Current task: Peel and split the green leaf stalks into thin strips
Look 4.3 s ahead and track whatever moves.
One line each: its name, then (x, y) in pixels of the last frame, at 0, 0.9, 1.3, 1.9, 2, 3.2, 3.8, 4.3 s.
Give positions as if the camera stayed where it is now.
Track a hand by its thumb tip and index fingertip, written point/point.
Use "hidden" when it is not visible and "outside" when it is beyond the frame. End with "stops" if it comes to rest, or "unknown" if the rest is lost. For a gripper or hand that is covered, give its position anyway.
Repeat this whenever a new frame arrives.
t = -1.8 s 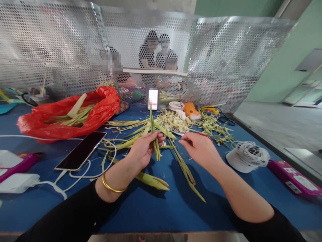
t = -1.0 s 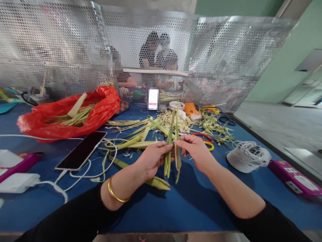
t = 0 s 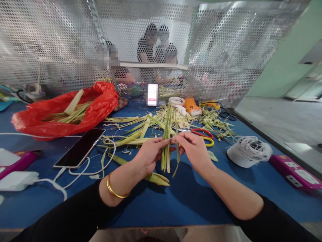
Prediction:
bunch of green leaf strips: (167, 141) (173, 148) (157, 133) (159, 130) (158, 131) (144, 139) (149, 173) (150, 173)
left hand: (171, 142)/(173, 141) (178, 149)/(179, 148) (160, 133)/(162, 131) (162, 134)/(164, 132) (160, 130)/(165, 130) (134, 115)/(135, 116) (174, 142)/(171, 150) (176, 144)/(179, 150)
right hand: (176, 136)/(175, 142) (177, 133)/(179, 137) (161, 158)/(161, 158) (159, 155)/(161, 162) (159, 155)/(161, 162) (155, 162)/(162, 173) (173, 138)/(169, 139) (174, 136)/(174, 141)

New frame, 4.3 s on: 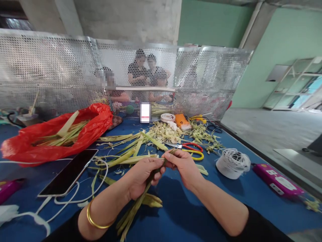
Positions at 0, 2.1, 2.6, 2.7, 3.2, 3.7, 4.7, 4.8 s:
bunch of green leaf strips: (142, 194) (139, 193) (148, 210) (159, 217) (165, 211) (149, 196) (142, 187) (142, 188)
spool of white twine: (232, 163) (232, 163) (232, 163) (232, 163) (232, 163) (233, 164) (256, 173) (256, 173)
short piece of white twine: hidden hidden (218, 189) (210, 190) (200, 174) (184, 163) (174, 163) (173, 163)
left hand: (167, 161)/(170, 168) (159, 157)/(159, 161) (176, 169)/(174, 175) (187, 179)/(186, 184) (189, 176)/(190, 181) (170, 160)/(170, 163) (161, 152)/(160, 155) (161, 153)/(161, 155)
right hand: (164, 154)/(165, 158) (242, 142)/(246, 144) (267, 211)/(260, 215) (234, 211)/(228, 213) (189, 227)/(182, 225) (232, 160)/(241, 148) (188, 149)/(188, 145) (188, 150)/(187, 145)

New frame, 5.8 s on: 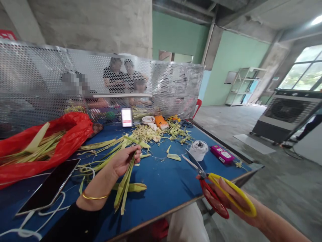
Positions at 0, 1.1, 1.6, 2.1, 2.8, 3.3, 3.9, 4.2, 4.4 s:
bunch of green leaf strips: (126, 179) (119, 168) (124, 172) (126, 173) (116, 174) (119, 173) (125, 168) (123, 172) (126, 172)
scissors with red and yellow handles: (213, 184) (190, 170) (186, 172) (186, 172) (186, 172) (183, 171) (190, 157) stops
spool of white twine: (198, 151) (198, 151) (198, 151) (203, 138) (200, 140) stops
short piece of white twine: (155, 158) (141, 156) hidden hidden (136, 160) (133, 166) (137, 161) (142, 160) (144, 155)
left hand: (140, 147)/(139, 148) (128, 141)/(127, 141) (134, 144)/(134, 145) (137, 145)/(137, 146) (133, 142)/(132, 147) (133, 143)/(133, 146) (142, 139)/(141, 145) (138, 144)/(138, 148) (138, 145)/(139, 148)
right hand: (214, 178)/(200, 181) (183, 168)/(185, 167) (192, 149)/(213, 138) (197, 139)/(208, 134) (145, 162)/(144, 153) (188, 179)/(193, 181) (159, 151)/(156, 143) (143, 151)/(144, 156) (148, 146)/(149, 152)

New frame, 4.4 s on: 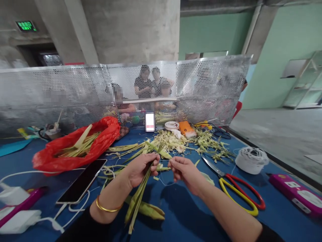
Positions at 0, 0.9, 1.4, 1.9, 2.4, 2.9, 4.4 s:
bunch of green leaf strips: (142, 186) (134, 177) (143, 170) (137, 170) (141, 175) (151, 183) (152, 169)
short piece of white twine: (164, 169) (169, 162) (170, 164) (162, 166) (173, 173) (184, 170) (175, 165)
left hand: (159, 155)/(159, 159) (166, 165)/(167, 173) (166, 162)/(170, 170) (162, 160)/(162, 162) (165, 166)/(168, 171) (170, 179)/(173, 186) (167, 164)/(169, 168)
right hand: (170, 159)/(171, 166) (175, 160)/(174, 164) (173, 161)/(180, 167) (165, 176)/(167, 184) (175, 163)/(176, 174) (178, 154)/(180, 162) (179, 153)/(183, 158)

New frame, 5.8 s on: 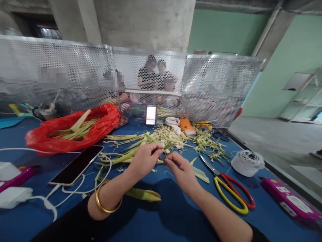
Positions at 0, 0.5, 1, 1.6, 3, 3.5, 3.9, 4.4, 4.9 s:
bunch of green leaf strips: (138, 158) (139, 163) (151, 169) (136, 162) (137, 159) (141, 185) (154, 197) (161, 194) (157, 193)
short piece of white twine: (166, 163) (165, 160) (177, 167) (160, 157) (164, 156) (162, 164) (170, 165) (181, 179) (167, 160)
left hand: (162, 151)/(165, 154) (163, 155)/(164, 158) (170, 170)/(173, 174) (154, 143)/(157, 144) (159, 153)/(160, 158) (161, 150)/(161, 152) (168, 164)/(168, 165) (181, 189)/(180, 194) (167, 158)/(169, 158)
right hand: (166, 160)/(166, 166) (167, 168)/(168, 178) (174, 154)/(176, 159) (163, 171)/(164, 178) (169, 162)/(169, 171) (172, 176)/(173, 184) (174, 164)/(178, 171) (179, 155)/(184, 160) (168, 162)/(171, 163)

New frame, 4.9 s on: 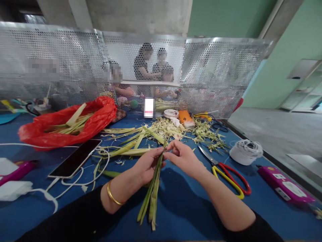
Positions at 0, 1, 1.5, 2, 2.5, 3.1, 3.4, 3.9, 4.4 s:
bunch of green leaf strips: (154, 183) (155, 185) (154, 188) (151, 194) (154, 193) (161, 193) (159, 194) (159, 198) (161, 197)
short piece of white twine: (165, 152) (165, 152) (168, 154) (169, 157) (169, 159) (169, 159) (169, 156) (170, 158) (170, 159)
left hand: (165, 150)/(166, 150) (164, 150)/(165, 150) (167, 155)/(165, 153) (168, 162)/(170, 164) (168, 159)/(168, 163) (168, 156)/(167, 160) (168, 154)/(166, 157) (173, 156)/(171, 159) (171, 157)/(168, 160)
right hand: (165, 154)/(169, 154) (167, 149)/(170, 157) (174, 154)/(177, 158) (169, 152)/(171, 155) (172, 162)/(172, 167) (171, 159)/(174, 165) (171, 156)/(175, 162) (173, 160)/(173, 163) (174, 161)/(176, 166)

